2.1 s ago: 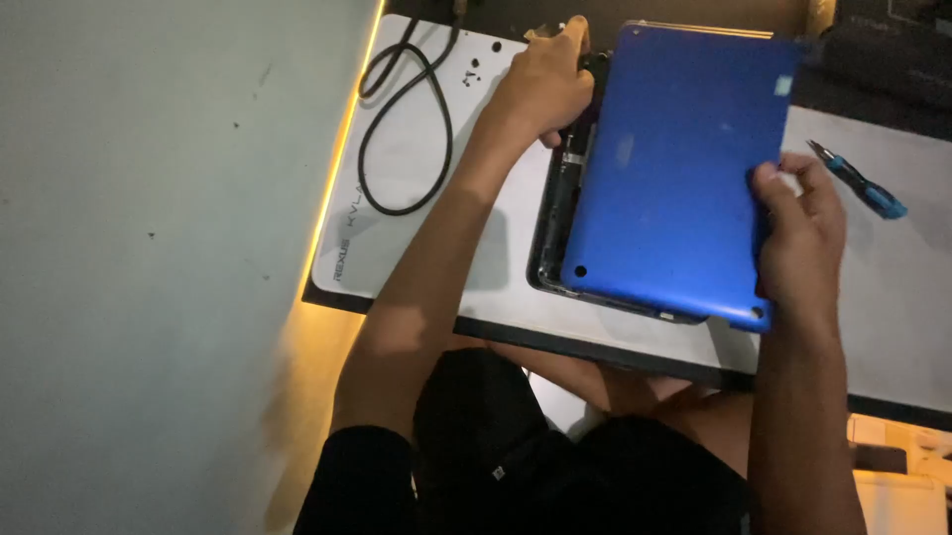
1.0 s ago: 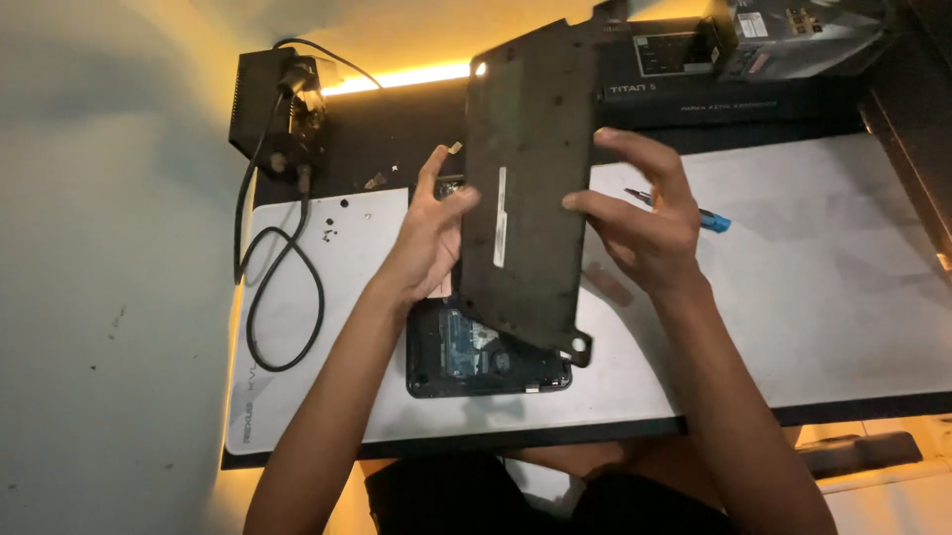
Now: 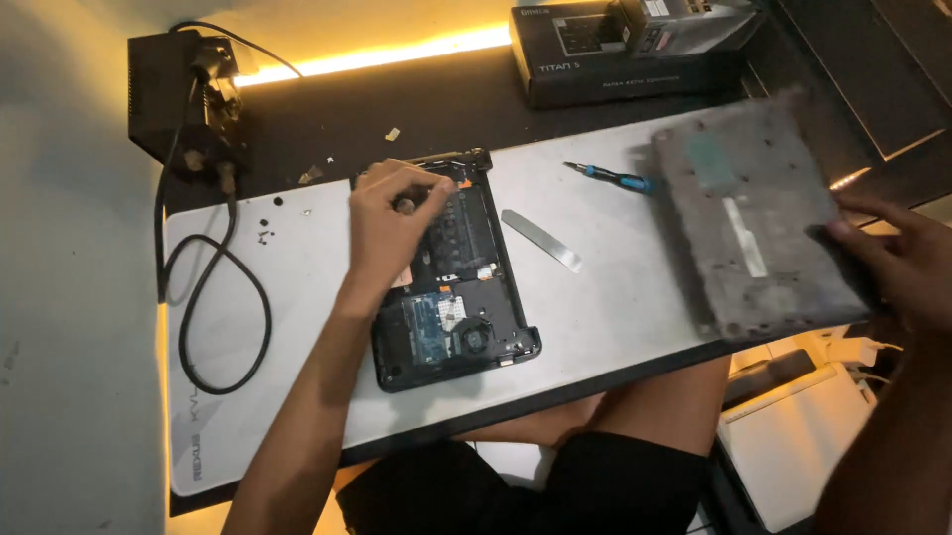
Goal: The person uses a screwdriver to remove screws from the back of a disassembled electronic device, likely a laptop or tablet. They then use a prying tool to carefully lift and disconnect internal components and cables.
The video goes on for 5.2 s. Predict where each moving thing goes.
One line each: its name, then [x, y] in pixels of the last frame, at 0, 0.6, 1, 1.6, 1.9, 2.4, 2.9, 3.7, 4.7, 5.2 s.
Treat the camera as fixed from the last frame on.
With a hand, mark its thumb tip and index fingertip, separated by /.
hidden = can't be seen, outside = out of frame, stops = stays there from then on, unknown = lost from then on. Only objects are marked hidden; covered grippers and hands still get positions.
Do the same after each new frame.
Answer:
blue laptop back cover with gray inside: [759, 215] [729, 208] [725, 206] [719, 203] stops
black laptop with exposed internals: [446, 270] [436, 273] [457, 273] [488, 270] [484, 272] [460, 235] stops
blue and black screwdriver: [613, 177] [613, 177] [606, 135] [603, 124] [566, 151] [547, 172] [552, 178] [631, 203] [630, 206] [553, 161]
tiny shiny metal piece: [308, 213] [308, 213] [308, 213] [308, 213] [308, 213] [305, 214] hidden hidden [357, 113] [289, 179]
left hand: [451, 184]/[449, 190] [351, 182]/[349, 197] [457, 213]/[420, 184] [556, 304]/[507, 226] [518, 366]/[517, 272] [301, 215]/[302, 209] [254, 220]/[255, 221] [365, 133]/[365, 128] [351, 111]/[355, 118] [282, 199]/[286, 191]
right hand: [831, 225]/[831, 198] [660, 193]/[671, 163] [606, 119]/[611, 122] [611, 137]/[607, 120] [548, 167]/[559, 142] [535, 192]/[535, 172] [534, 195]/[536, 174] [601, 207]/[613, 203] [599, 209]/[613, 199] [535, 173]/[540, 163]

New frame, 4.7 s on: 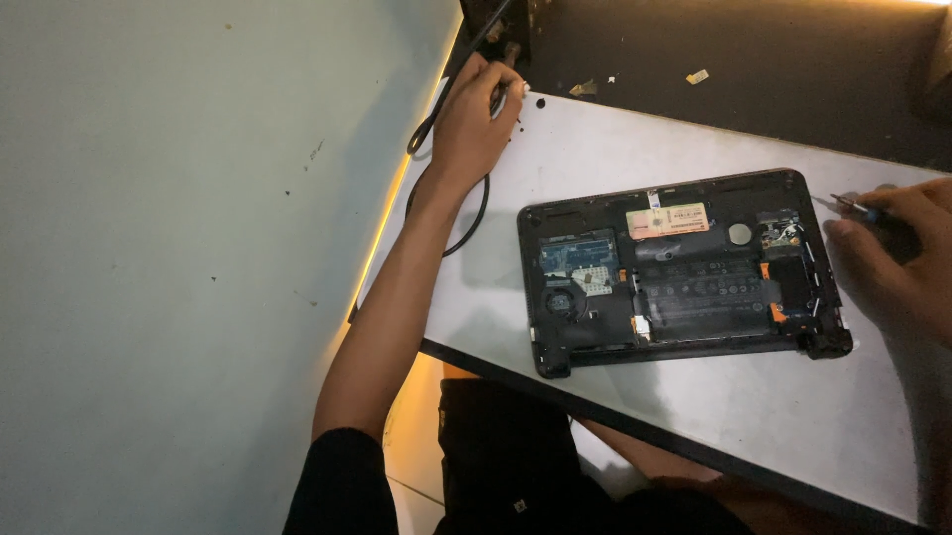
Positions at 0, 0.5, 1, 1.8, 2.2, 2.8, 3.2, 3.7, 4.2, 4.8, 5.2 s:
black laptop with exposed internals: [678, 270] [678, 270] [669, 300] [671, 276] [681, 251] [666, 246] [677, 236] [636, 258] [647, 244] stops
blue and black screwdriver: [878, 218] [770, 151] [832, 160] [763, 137] [867, 127] [879, 103] [842, 99] [738, 205] [718, 202] [683, 177] [680, 173]
flat metal prying tool: [770, 275] [770, 275] [770, 275] [727, 150] [790, 152] [822, 87] [806, 95] [776, 108] stops
tiny shiny metal piece: [525, 89] [409, 150] stops
left hand: [518, 86]/[520, 91] [444, 195]/[448, 186] [541, 335]/[507, 269] [580, 302]/[521, 249] [622, 225]/[593, 173] [633, 162]/[607, 168] [641, 158]/[605, 161] [631, 227]/[627, 232] [636, 226]/[639, 225] [633, 202]/[636, 183] [640, 208]/[640, 209]
right hand: [828, 222]/[848, 205] [741, 167]/[749, 153] [813, 197]/[810, 172] [756, 171]/[733, 131] [824, 156]/[850, 124] [840, 120]/[865, 103] [821, 107]/[825, 71] [716, 216]/[720, 203] [679, 220]/[697, 216] [658, 176]/[702, 171] [649, 182]/[698, 174]

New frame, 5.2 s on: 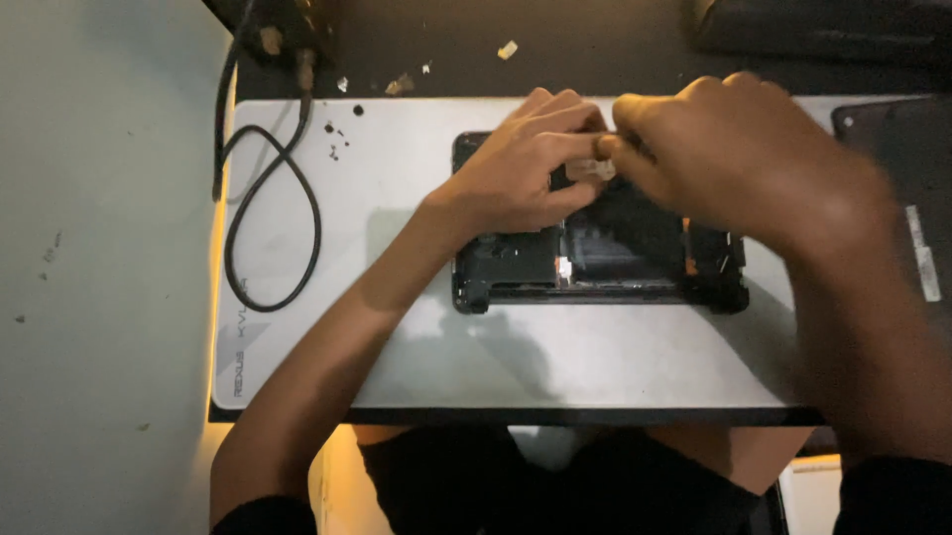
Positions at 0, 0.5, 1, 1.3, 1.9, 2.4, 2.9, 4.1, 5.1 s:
blue and black screwdriver: [645, 144] [643, 137] [655, 144] [648, 146] [628, 164] [616, 139] [624, 153] [621, 159] [619, 165]
left hand: [599, 176]/[598, 178] [615, 187]/[627, 181] [623, 190]/[638, 181] [624, 191]/[618, 191] [581, 141]/[609, 143] [577, 129]/[603, 138] [574, 152]/[599, 163] [580, 208]/[590, 195] [581, 206]/[588, 197]
right hand: [612, 149]/[662, 148] [629, 152]/[696, 140] [635, 144]/[715, 172] [635, 155]/[701, 167] [611, 103]/[706, 149] [596, 143]/[645, 123] [628, 171]/[633, 143] [642, 180]/[624, 139] [613, 140]/[661, 117]

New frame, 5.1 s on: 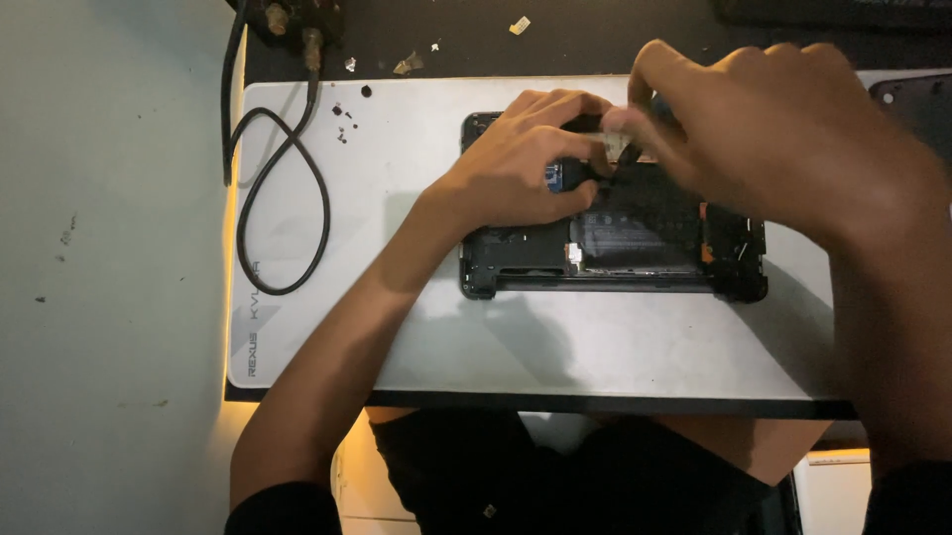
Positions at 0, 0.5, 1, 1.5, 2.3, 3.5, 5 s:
blue and black screwdriver: [634, 146] [646, 134] [650, 137] [643, 135] [652, 132] [647, 139] [662, 125]
left hand: [593, 190]/[601, 180] [575, 169]/[605, 176] [592, 176]/[610, 171] [589, 170]/[615, 167] [611, 181]/[611, 153] [617, 179]/[617, 160] [600, 179]/[614, 168]
right hand: [628, 120]/[680, 95] [647, 147]/[644, 110] [632, 115]/[688, 117] [589, 137]/[648, 119] [602, 139]/[673, 132] [603, 165]/[650, 126] [655, 127]/[657, 115]

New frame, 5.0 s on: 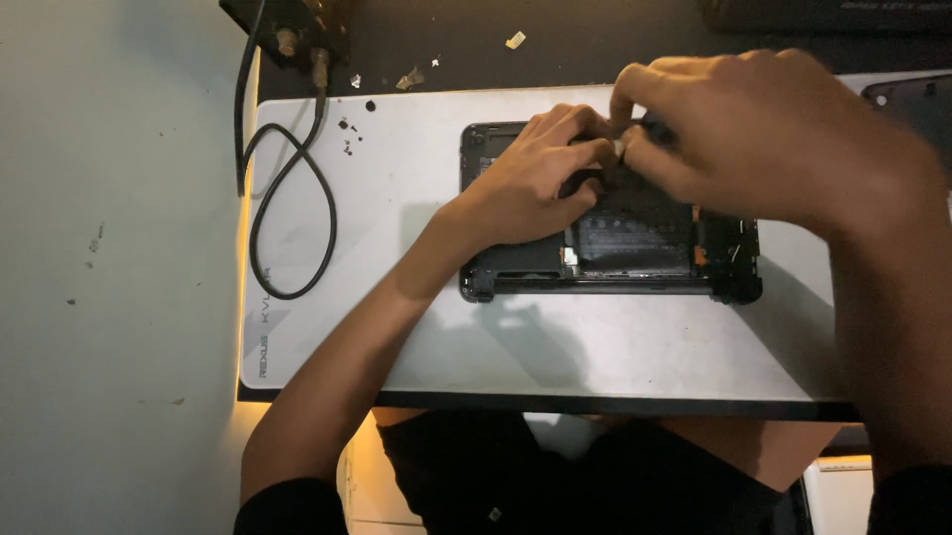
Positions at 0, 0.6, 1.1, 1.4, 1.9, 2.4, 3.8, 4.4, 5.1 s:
blue and black screwdriver: [649, 134] [647, 132] [644, 135] [638, 148] [628, 148] hidden [671, 116] [657, 118] [656, 123]
left hand: [593, 186]/[607, 176] [592, 176]/[608, 178] [592, 184]/[611, 175] [594, 185]/[610, 178] [597, 201]/[608, 178] [607, 212]/[605, 183] [610, 181]/[614, 162] [605, 166]/[602, 161] [419, 149]/[414, 162]
right hand: [641, 136]/[645, 124] [621, 135]/[661, 134] [596, 156]/[648, 111] [624, 126]/[676, 124] [598, 188]/[634, 138] [586, 159]/[608, 147] [677, 174]/[650, 140] [655, 153]/[647, 129] [648, 154]/[649, 135]

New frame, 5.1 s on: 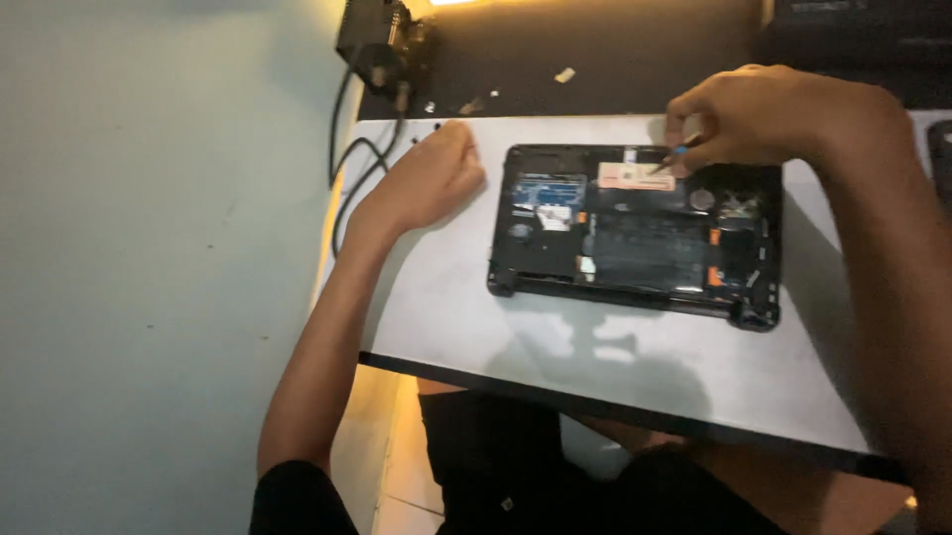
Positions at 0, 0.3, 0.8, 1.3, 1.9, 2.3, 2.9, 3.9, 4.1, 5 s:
blue and black screwdriver: [684, 149] [688, 149] [663, 114] [637, 77] [579, 131] [560, 136] [503, 95] [490, 99] [493, 98] [503, 100]
left hand: [466, 160]/[461, 171] [431, 163]/[428, 165] [409, 162]/[411, 164] [493, 113]/[513, 136] [491, 154]/[507, 148] [498, 150]/[507, 150] [497, 128]/[515, 141] [516, 138]/[515, 116] [516, 135]/[487, 133] [490, 129]/[517, 135]
right hand: [673, 177]/[680, 160] [675, 169]/[693, 162] [699, 111]/[696, 106] [663, 95]/[632, 72] [565, 134]/[571, 133] [540, 141]/[551, 138] [464, 86]/[548, 107] [469, 78]/[554, 102] [473, 73]/[554, 104] [497, 101]/[496, 81]

